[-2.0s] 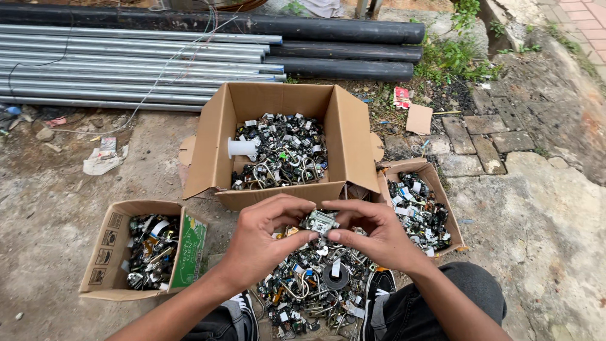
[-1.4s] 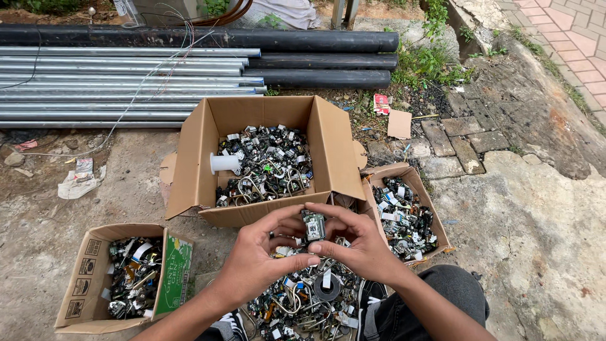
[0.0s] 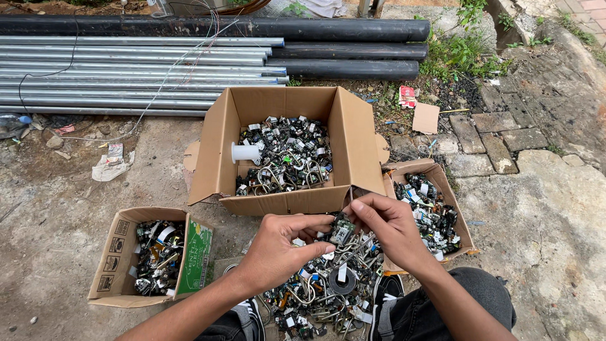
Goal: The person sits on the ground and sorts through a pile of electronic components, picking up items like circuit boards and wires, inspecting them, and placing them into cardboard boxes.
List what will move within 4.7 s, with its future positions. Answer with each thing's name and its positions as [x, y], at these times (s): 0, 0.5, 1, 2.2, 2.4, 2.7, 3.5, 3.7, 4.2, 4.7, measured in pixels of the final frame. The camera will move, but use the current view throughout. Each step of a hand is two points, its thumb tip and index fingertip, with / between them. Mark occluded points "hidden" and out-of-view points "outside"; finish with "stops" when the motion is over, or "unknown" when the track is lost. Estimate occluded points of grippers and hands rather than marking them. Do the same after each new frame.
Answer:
green and silver circuit module: [341, 231] [339, 231] [337, 230] [334, 228] [334, 229] [336, 226] [332, 209] [328, 206] [328, 213] [342, 233]
left hand: [334, 247]/[335, 217] [334, 246]/[333, 221] [332, 243]/[333, 220] [329, 240]/[331, 220] [328, 241]/[331, 222] [327, 238]/[330, 218] [326, 223]/[322, 198] [324, 226]/[317, 198] [321, 226]/[322, 200] [333, 228]/[330, 235]
right hand: [354, 205]/[343, 214] [347, 216]/[346, 215] [341, 217]/[343, 212] [340, 213]/[347, 213] [343, 213]/[348, 212] [355, 202]/[350, 211] [348, 217]/[341, 199] [346, 220]/[343, 196] [341, 235]/[341, 201] [356, 211]/[351, 246]

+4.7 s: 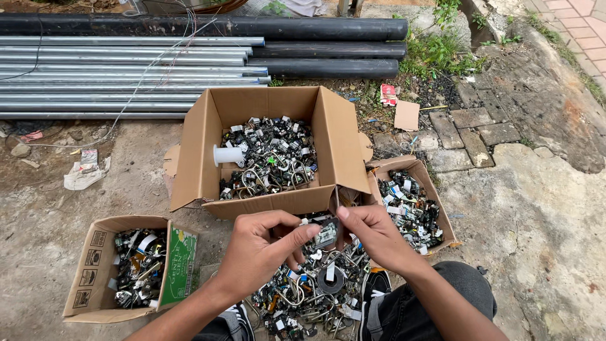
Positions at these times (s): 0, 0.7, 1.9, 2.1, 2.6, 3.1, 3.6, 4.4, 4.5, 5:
green and silver circuit module: [325, 234] [325, 233] [317, 224] [314, 228] [312, 215] [324, 226] [392, 201] hidden hidden hidden
left hand: [315, 230]/[313, 237] [320, 258]/[319, 221] [317, 235]/[319, 218] [320, 240]/[320, 228] [311, 220]/[309, 206] [329, 239]/[318, 221] [358, 227]/[362, 221] [376, 223]/[379, 225] [379, 223]/[381, 225] [340, 253]/[342, 254]
right hand: [338, 211]/[335, 247] [326, 260]/[334, 239] [321, 240]/[325, 219] [323, 234]/[327, 227] [313, 240]/[315, 200] [324, 239]/[322, 208] [397, 211]/[397, 197] [383, 193]/[385, 199] [383, 191]/[380, 193] [375, 213]/[366, 206]

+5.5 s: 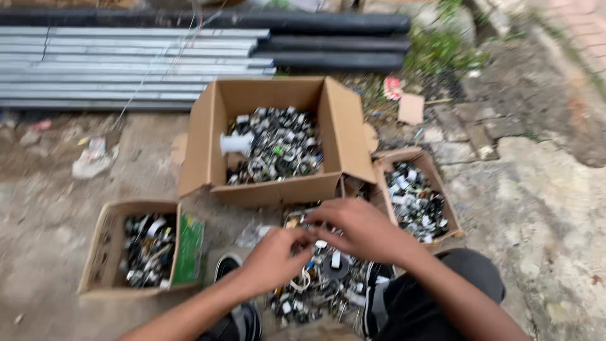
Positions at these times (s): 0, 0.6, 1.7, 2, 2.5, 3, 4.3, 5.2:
small gray module with white label: hidden hidden hidden hidden [308, 216] [305, 213] [311, 201] [313, 201]
left hand: [310, 248]/[314, 252] [273, 228]/[271, 229] [307, 231]/[310, 234] [321, 216]/[326, 212] [307, 228]/[313, 212] [315, 232]/[316, 204] [319, 207]/[314, 190] [301, 221]/[302, 211]
right hand: [312, 232]/[309, 228] [307, 217]/[304, 216] [313, 205]/[313, 201] [331, 197]/[330, 191] [322, 215]/[320, 220] [314, 206]/[313, 211] [319, 196]/[313, 185] [318, 200]/[322, 202]

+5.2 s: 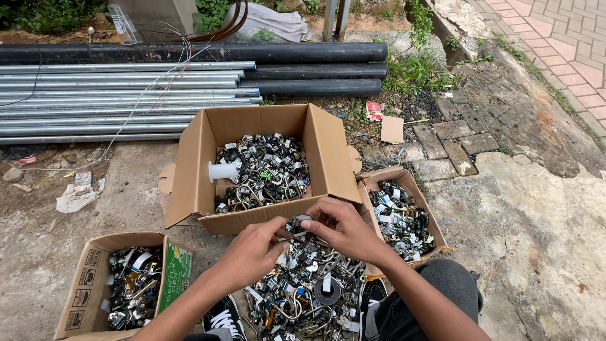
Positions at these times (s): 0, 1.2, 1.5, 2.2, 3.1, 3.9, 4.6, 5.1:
left hand: [287, 245]/[288, 235] [276, 209]/[285, 211] [286, 222]/[288, 215] [285, 223]/[287, 210] [274, 214]/[284, 212] [289, 227]/[285, 206] [280, 224]/[283, 214] [275, 216]/[278, 217]
right hand: [302, 224]/[306, 225] [301, 228]/[300, 229] [297, 232]/[293, 220] [296, 247]/[294, 216] [294, 235]/[290, 212] [302, 221]/[300, 212] [299, 235]/[296, 213] [300, 233]/[298, 216]

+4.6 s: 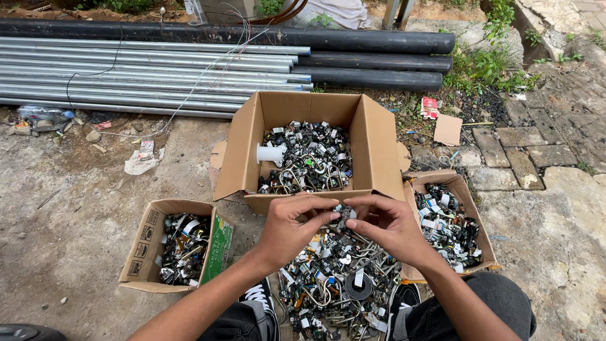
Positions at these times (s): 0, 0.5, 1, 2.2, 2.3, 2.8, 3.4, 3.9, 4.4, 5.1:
small gray module with white label: [344, 215] [348, 207] [346, 219] [339, 207] [334, 205] [228, 216] [176, 251] hidden hidden hidden
left hand: [336, 212]/[340, 202] [330, 203]/[333, 204] [334, 209]/[331, 223] [338, 230]/[331, 201] [325, 217]/[325, 205] [225, 225]/[224, 212] [177, 264]/[167, 255] [183, 241]/[184, 233] [301, 238]/[296, 240] [332, 239]/[337, 239]
right hand: [349, 225]/[348, 204] [351, 224]/[351, 207] [348, 236]/[346, 202] [348, 210]/[341, 203] [342, 204]/[333, 198] [233, 215]/[228, 206] [181, 247]/[177, 246] [191, 239]/[189, 238] [314, 238]/[307, 236] [362, 232]/[356, 227]

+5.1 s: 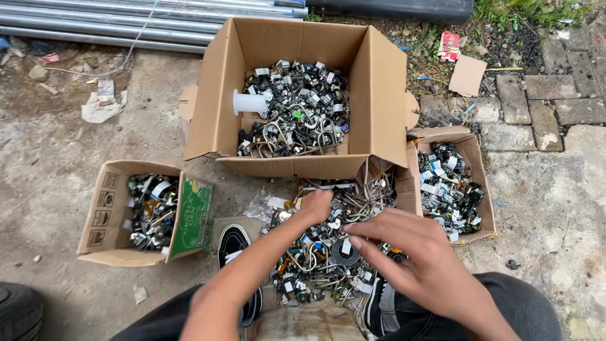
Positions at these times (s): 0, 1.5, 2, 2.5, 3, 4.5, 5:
black rectangular electronic module: hidden [330, 255] [319, 299] [319, 275] [320, 273] [316, 249] [325, 250]
left hand: [322, 205]/[327, 204] [314, 240]/[327, 237] [298, 277]/[317, 269] [309, 311]/[317, 250] [311, 307]/[311, 246] [298, 247]/[307, 232] [311, 277]/[312, 235]
right hand: [352, 245]/[344, 235] [345, 280]/[340, 257] [326, 334]/[329, 288] [331, 295]/[327, 252] [329, 284]/[325, 241] [328, 286]/[332, 216] [333, 278]/[340, 221]

